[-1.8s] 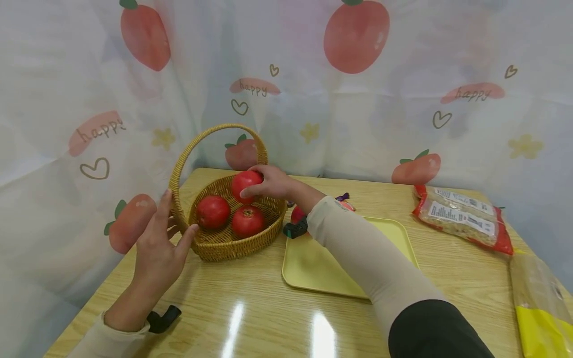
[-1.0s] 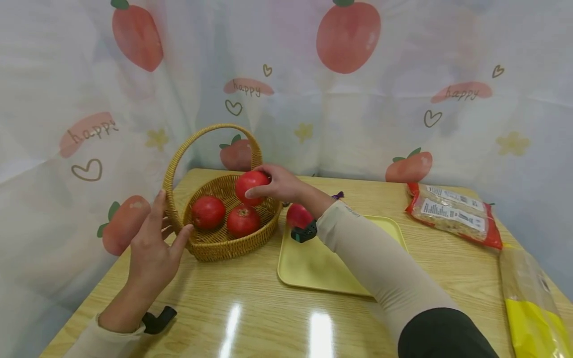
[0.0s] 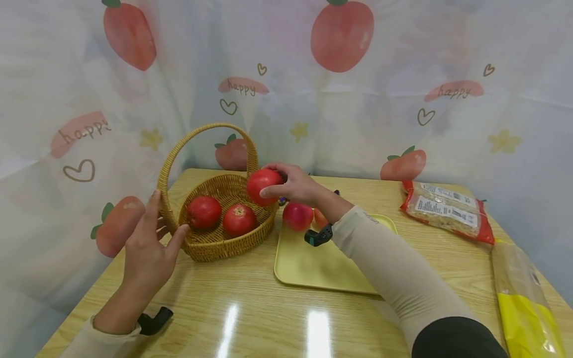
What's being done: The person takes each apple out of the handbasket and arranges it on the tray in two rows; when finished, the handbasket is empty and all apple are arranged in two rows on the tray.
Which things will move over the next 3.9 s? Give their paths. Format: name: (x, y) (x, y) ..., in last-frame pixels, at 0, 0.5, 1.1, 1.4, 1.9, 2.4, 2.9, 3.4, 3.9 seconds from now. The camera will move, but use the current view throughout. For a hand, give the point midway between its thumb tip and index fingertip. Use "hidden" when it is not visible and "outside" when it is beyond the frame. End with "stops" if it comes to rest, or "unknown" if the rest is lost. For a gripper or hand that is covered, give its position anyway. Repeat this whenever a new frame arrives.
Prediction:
red apple: (264, 187) (273, 190) (281, 197) (286, 203) (294, 216) (297, 226) (295, 244) (291, 247) (291, 249)
right hand: (261, 181) (270, 186) (280, 193) (286, 199) (292, 211) (295, 222) (293, 240) (293, 243) (293, 237)

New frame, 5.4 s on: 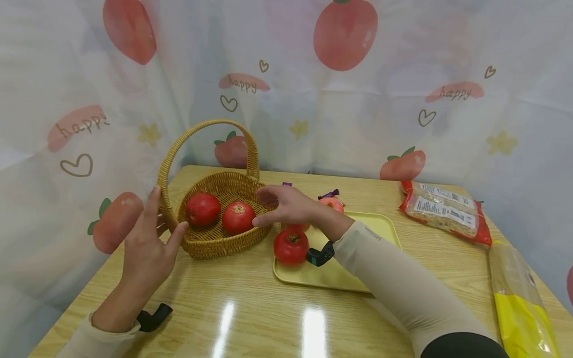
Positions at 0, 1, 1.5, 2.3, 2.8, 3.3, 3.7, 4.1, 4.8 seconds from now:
red apple: (239, 218) (238, 217) (237, 218) (238, 218) (239, 215) (242, 208) (245, 206) (246, 204) (261, 202)
right hand: (255, 207) (238, 209) (236, 216) (233, 217) (236, 214) (240, 208) (243, 205) (245, 201) (260, 200)

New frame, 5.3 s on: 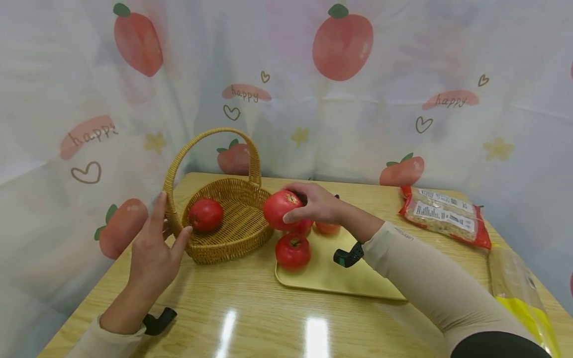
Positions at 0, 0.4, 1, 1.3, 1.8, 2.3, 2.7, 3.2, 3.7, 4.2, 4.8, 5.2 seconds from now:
red apple: (283, 211) (297, 215) (316, 226) (323, 231) (328, 242) (328, 251) (328, 251) stops
right hand: (281, 207) (296, 212) (315, 224) (322, 228) (330, 240) (329, 250) (329, 248) (328, 241) (319, 232) (300, 222) (277, 212) (265, 207)

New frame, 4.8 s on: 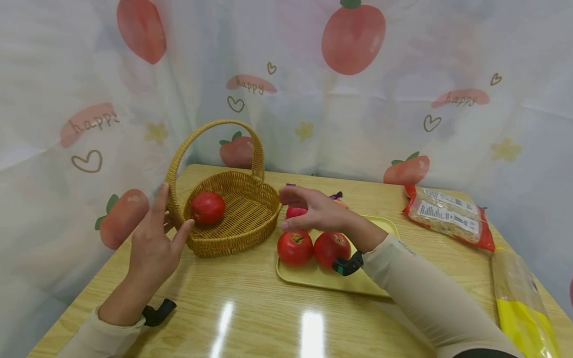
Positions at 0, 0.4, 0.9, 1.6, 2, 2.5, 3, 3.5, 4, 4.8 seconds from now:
right hand: (281, 209) (268, 203) (246, 201) (226, 197) (220, 194) (215, 191) (210, 189) (204, 197) (202, 207) (203, 211)

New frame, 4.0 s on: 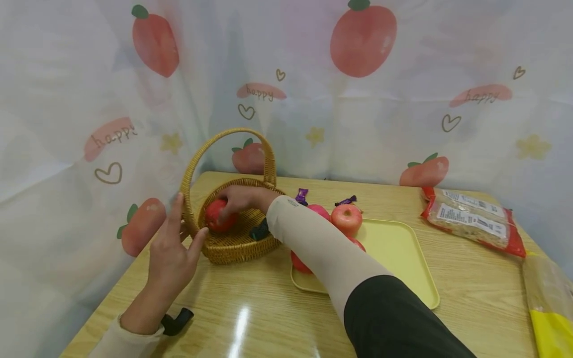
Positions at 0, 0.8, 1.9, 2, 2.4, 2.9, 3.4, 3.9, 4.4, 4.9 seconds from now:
red apple: (221, 216) (221, 215) (228, 209) (229, 207) (233, 203) (239, 202) (244, 204) (253, 206) (264, 210) (281, 209)
right hand: (214, 214) (215, 218) (224, 210) (223, 208) (226, 201) (234, 201) (239, 204) (249, 203) (260, 206) (276, 205)

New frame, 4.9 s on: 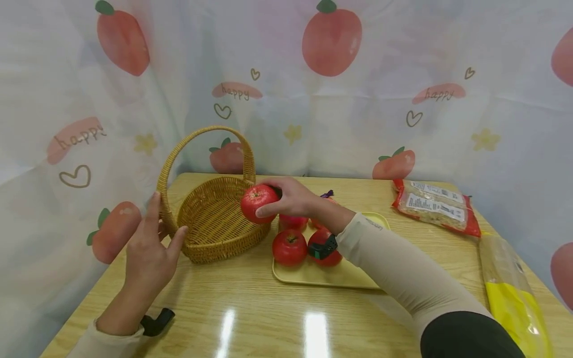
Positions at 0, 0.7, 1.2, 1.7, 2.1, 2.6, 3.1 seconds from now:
red apple: (260, 204) (282, 206) (306, 206) (327, 213) (340, 218) (358, 228) (364, 245)
right hand: (255, 201) (280, 202) (304, 203) (327, 209) (340, 213) (359, 222) (365, 240)

